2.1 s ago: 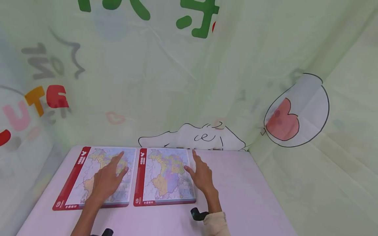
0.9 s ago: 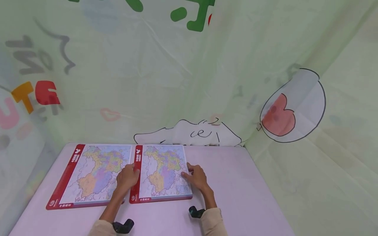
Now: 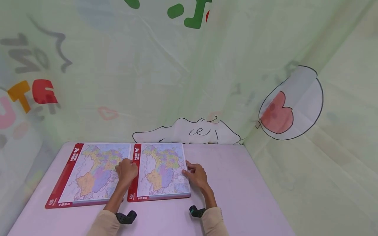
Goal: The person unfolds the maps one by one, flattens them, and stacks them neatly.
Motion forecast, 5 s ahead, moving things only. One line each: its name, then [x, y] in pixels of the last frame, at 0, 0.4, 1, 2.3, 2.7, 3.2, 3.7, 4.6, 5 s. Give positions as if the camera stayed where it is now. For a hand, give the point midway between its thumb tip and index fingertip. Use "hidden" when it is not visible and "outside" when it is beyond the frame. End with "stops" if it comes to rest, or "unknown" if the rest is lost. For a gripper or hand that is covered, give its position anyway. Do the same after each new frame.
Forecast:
red-edged folding map of China: [160, 171] [161, 172] [163, 170] [164, 168] [165, 166] [167, 163] [170, 163] [167, 167] [167, 169]
left hand: [142, 162] [143, 162] [147, 160] [140, 160] [133, 160] [124, 157] [112, 159] [103, 159] [101, 160]
right hand: [194, 166] [194, 165] [196, 163] [202, 159] [208, 157] [219, 156] [228, 159] [240, 157] [242, 157]

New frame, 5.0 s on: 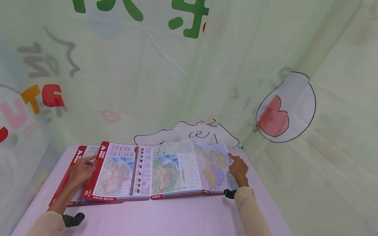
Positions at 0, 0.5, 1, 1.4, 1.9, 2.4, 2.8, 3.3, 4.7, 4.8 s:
red-edged folding map of China: [79, 157] [79, 157] [79, 157] [79, 157] [79, 157] [79, 157] [79, 157] [79, 155] [78, 193] [77, 194]
left hand: [103, 161] [104, 162] [105, 164] [105, 164] [104, 165] [95, 162] [90, 166] [92, 170] [89, 190] [88, 190]
right hand: [240, 160] [242, 161] [241, 162] [242, 162] [245, 166] [227, 148] [162, 169] [154, 179] stops

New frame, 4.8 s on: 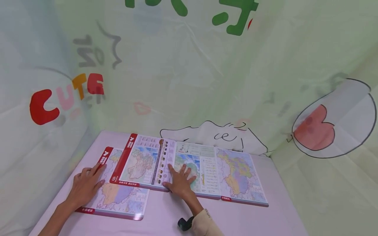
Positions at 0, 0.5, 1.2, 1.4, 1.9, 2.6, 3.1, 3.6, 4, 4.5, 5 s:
red-edged folding map of China: [113, 189] [110, 190] [108, 191] [104, 193] [100, 199] [92, 222] [112, 222] [138, 207] [165, 176] [178, 165] [179, 165]
left hand: [115, 174] [105, 170] [101, 175] [102, 175] [97, 177] [95, 186] unknown
right hand: [175, 173] [168, 181] [155, 194] [155, 195] [159, 192] [163, 197] [168, 205] [186, 186] [203, 171] [208, 165] [208, 165]

